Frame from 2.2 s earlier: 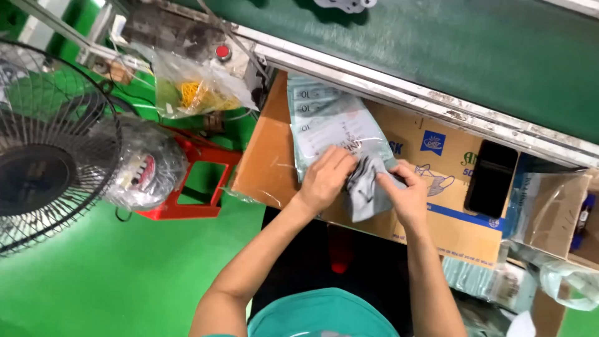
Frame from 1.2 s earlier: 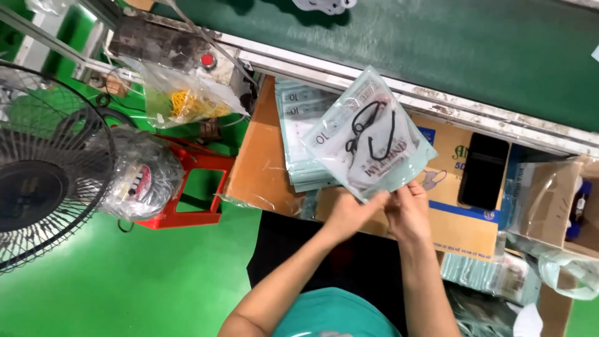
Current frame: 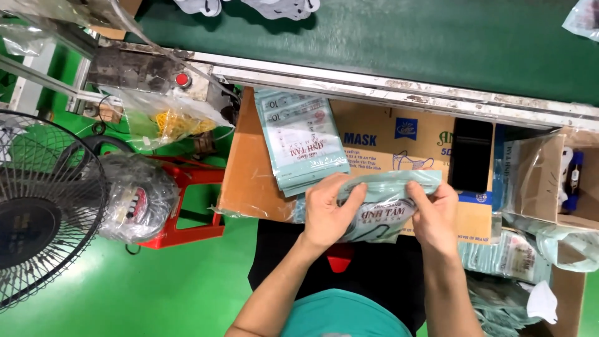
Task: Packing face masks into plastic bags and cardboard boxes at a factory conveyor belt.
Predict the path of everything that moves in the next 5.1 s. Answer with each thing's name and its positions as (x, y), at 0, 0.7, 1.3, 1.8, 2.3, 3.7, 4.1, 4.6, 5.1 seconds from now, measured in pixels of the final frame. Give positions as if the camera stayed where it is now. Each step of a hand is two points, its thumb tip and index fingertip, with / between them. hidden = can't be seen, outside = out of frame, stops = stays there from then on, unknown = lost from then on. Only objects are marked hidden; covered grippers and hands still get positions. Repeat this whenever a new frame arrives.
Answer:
stack of grey face masks: hidden hidden outside (424, 178) (408, 190) (420, 199) (405, 199) (419, 184) (342, 178)
left hand: (364, 187)/(363, 181) (352, 170)/(357, 157) (323, 173)/(326, 160) (385, 182)/(380, 152) (399, 217)/(389, 156) (381, 184)/(373, 159) (398, 226)/(386, 162) (353, 195)/(350, 176) (320, 174)/(318, 173)
right hand: (412, 184)/(411, 177) (579, 160)/(563, 139) (362, 19)/(353, 7) (421, 200)/(470, 148) (391, 213)/(445, 160) (420, 208)/(434, 192) (393, 217)/(442, 168) (429, 190)/(433, 177) (353, 173)/(358, 158)

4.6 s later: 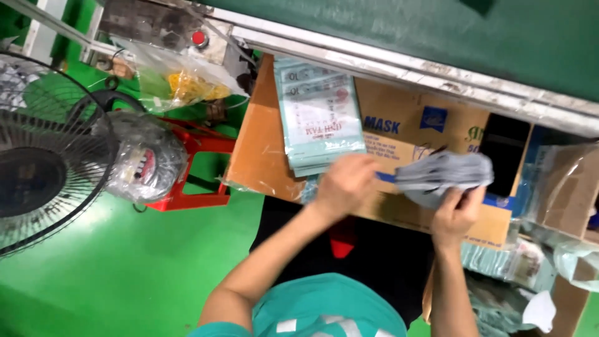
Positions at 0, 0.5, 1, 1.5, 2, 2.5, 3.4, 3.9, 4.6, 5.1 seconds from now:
teal and clear zip bag: (323, 124) (320, 128) (383, 114) (357, 125) (407, 184) (416, 205) (572, 153) hidden hidden hidden
stack of grey face masks: (445, 175) (362, 158) (384, 159) (366, 146) (385, 178) (411, 219) (565, 168) hidden hidden hidden
stack of grey face masks: hidden hidden hidden hidden outside outside outside outside (421, 170) (415, 186)
left hand: (372, 178)/(373, 159) (341, 152)/(338, 151) (368, 175)/(357, 164) (366, 157)/(360, 144) (396, 191)/(401, 163) (385, 179)/(385, 173) (372, 158)/(377, 142) (345, 159)/(349, 148) (402, 191)/(397, 136) (392, 186)/(397, 145)
right hand: (455, 183)/(462, 168) (374, 154)/(382, 139) (402, 158)/(408, 153) (393, 177)/(388, 166) (417, 196)/(424, 187) (466, 183)/(466, 180) (555, 181)/(551, 174) outside (412, 189)/(462, 141) (404, 192)/(432, 166)

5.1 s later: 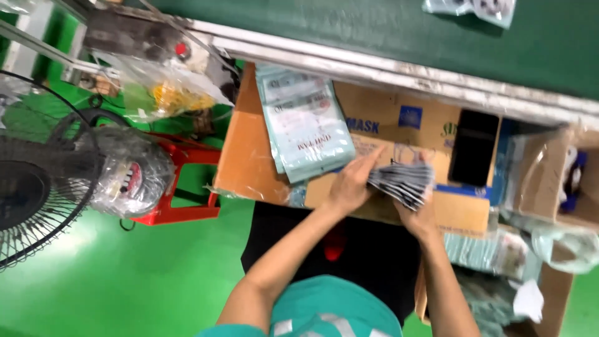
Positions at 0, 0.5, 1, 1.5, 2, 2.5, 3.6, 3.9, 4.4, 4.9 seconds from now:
teal and clear zip bag: (311, 136) (309, 126) (309, 124) (338, 133) (374, 139) (367, 136) (396, 202) (403, 195) (461, 166) hidden
stack of grey face masks: (402, 183) (367, 165) (366, 168) (365, 176) (378, 163) (368, 139) (384, 217) (389, 212) (451, 180) hidden
left hand: (381, 185)/(384, 143) (324, 167)/(328, 159) (327, 164)/(330, 155) (358, 175)/(355, 169) (366, 176)/(363, 163) (389, 216)/(387, 211) (378, 186)/(380, 178) (389, 185)/(390, 177) (383, 171)/(377, 152) (338, 154)/(342, 138)
right hand: (393, 190)/(418, 162) (389, 161)/(388, 149) (389, 164)/(383, 154) (374, 172)/(384, 164) (390, 166)/(413, 145) (392, 179)/(389, 174) (427, 184)/(428, 178) (408, 188)/(411, 180) (468, 188)/(470, 171) (308, 3)/outside

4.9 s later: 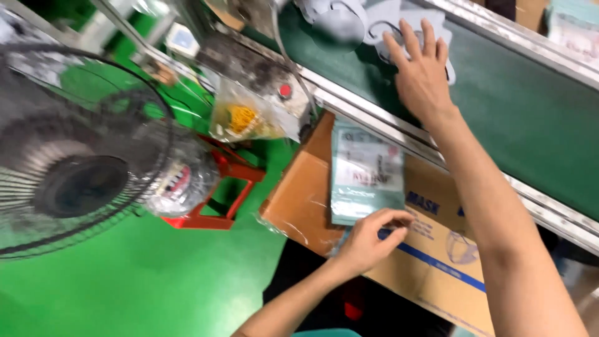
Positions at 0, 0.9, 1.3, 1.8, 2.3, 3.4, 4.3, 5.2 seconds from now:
teal and clear zip bag: (368, 173) (368, 173) (368, 173) (367, 173) (384, 192) (424, 231) (417, 289) (404, 284)
stack of grey face masks: (412, 37) (459, 275) (453, 271) (432, 234) (407, 253) (422, 232) (421, 313) (409, 312)
left hand: (403, 230)/(409, 216) (438, 290)/(446, 229) (435, 280)/(445, 232) (366, 204)/(368, 200) (399, 225)/(403, 221) (428, 325)/(435, 311) (421, 262)/(421, 259) (402, 266)/(407, 258)
right hand: (404, 77)/(389, 41) (432, 281)/(489, 247) (440, 280)/(481, 256) (450, 232)/(449, 221) (413, 239)/(420, 236) (450, 267)/(454, 259) (476, 282)/(472, 279) (443, 284)/(438, 280)

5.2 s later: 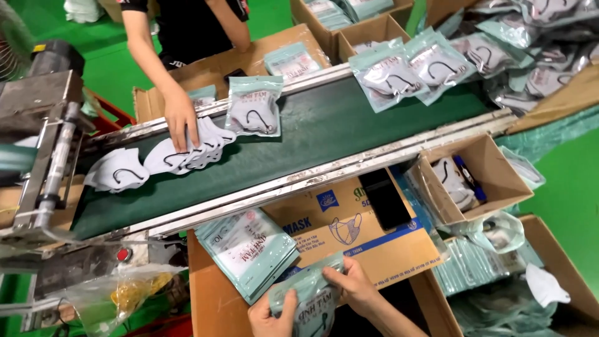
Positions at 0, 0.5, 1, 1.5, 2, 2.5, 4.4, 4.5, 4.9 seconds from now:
teal and clear zip bag: (311, 298) (319, 291) (486, 80) hidden hidden hidden hidden hidden hidden
stack of grey face masks: (314, 316) (397, 196) (485, 69) hidden hidden hidden hidden hidden hidden
stack of grey face masks: (117, 170) (117, 170) (117, 170) (117, 170) (117, 170) (183, 160) (318, 247) (321, 247) (318, 253)
filled bag of masks: (387, 75) (387, 75) (387, 75) (431, 65) hidden hidden hidden hidden hidden
filled bag of masks: (437, 64) (437, 64) (437, 64) (460, 71) hidden hidden hidden hidden hidden
left hand: (291, 290)/(290, 281) (312, 291)/(311, 286) (302, 275)/(287, 254) (353, 297)/(350, 277) (360, 274)/(356, 257) (350, 268)/(351, 259) unknown
right hand: (325, 271)/(323, 270) (329, 291)/(332, 283) (478, 119)/(475, 110) (411, 86)/(394, 76) (376, 88)/(372, 77) (196, 174)/(159, 177) (335, 257)/(334, 239) (343, 255)/(342, 240) (343, 256)/(343, 240)

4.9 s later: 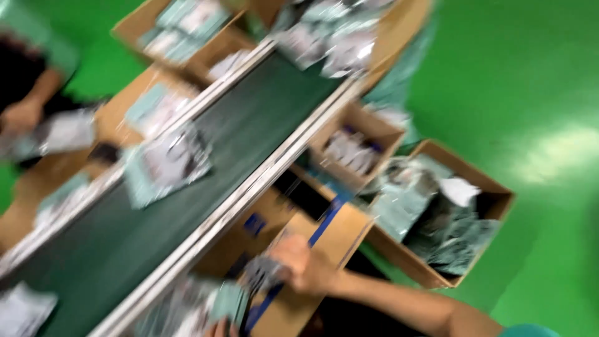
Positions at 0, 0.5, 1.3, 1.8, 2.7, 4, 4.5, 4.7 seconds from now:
teal and clear zip bag: (201, 309) (181, 311) (183, 292) (216, 277) (272, 266) hidden hidden hidden
stack of grey face masks: (264, 272) (259, 247) (233, 290) (234, 268) (290, 273) hidden hidden hidden
right hand: (282, 266)/(275, 252) (261, 247)/(256, 238) (237, 279)/(233, 270) (268, 275)/(262, 273) (289, 206)/(281, 205) (274, 127)/(267, 126) (84, 202)/(60, 204) (34, 195)/(31, 191)

